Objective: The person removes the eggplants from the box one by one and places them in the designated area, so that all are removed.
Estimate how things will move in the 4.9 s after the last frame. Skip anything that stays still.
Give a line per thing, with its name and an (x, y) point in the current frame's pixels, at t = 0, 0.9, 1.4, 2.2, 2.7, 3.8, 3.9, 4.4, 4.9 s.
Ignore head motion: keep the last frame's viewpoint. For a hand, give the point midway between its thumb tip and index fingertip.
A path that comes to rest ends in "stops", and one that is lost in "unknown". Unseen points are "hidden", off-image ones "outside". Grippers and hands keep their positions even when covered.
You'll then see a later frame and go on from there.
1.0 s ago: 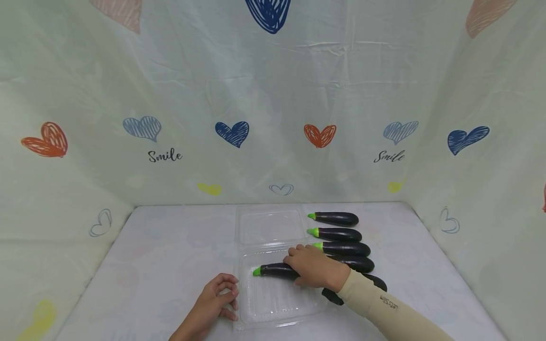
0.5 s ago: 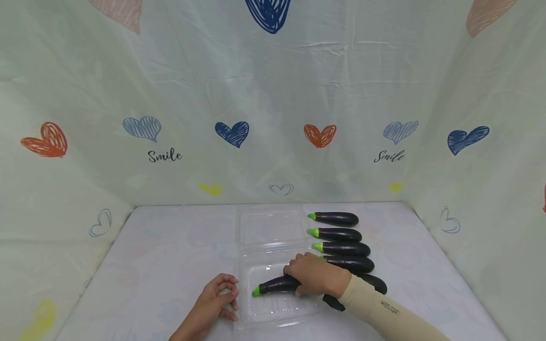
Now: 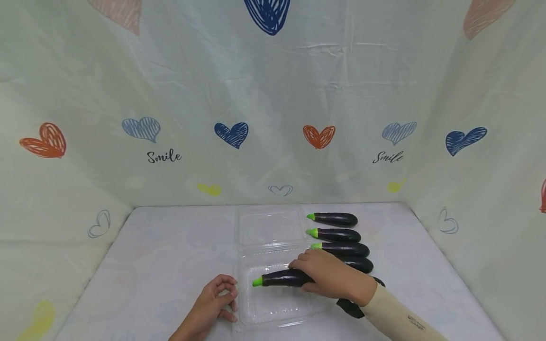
dark purple eggplant with green stem: (286, 278) (317, 275) (333, 280) (350, 285) (351, 291) (358, 293) (358, 293) (360, 295) (352, 304)
right hand: (295, 284) (323, 281) (339, 287) (356, 297) (356, 301) (364, 305) (365, 305) (367, 307) (362, 312)

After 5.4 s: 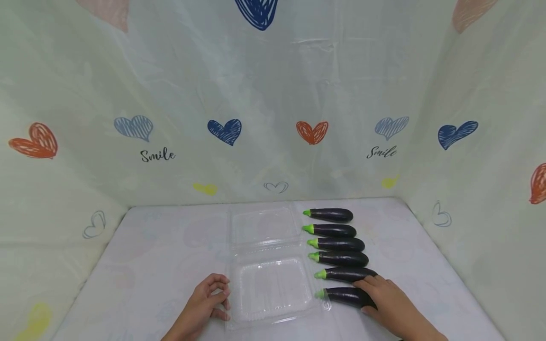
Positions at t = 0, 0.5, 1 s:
right hand: (358, 305) (358, 300) (359, 274)

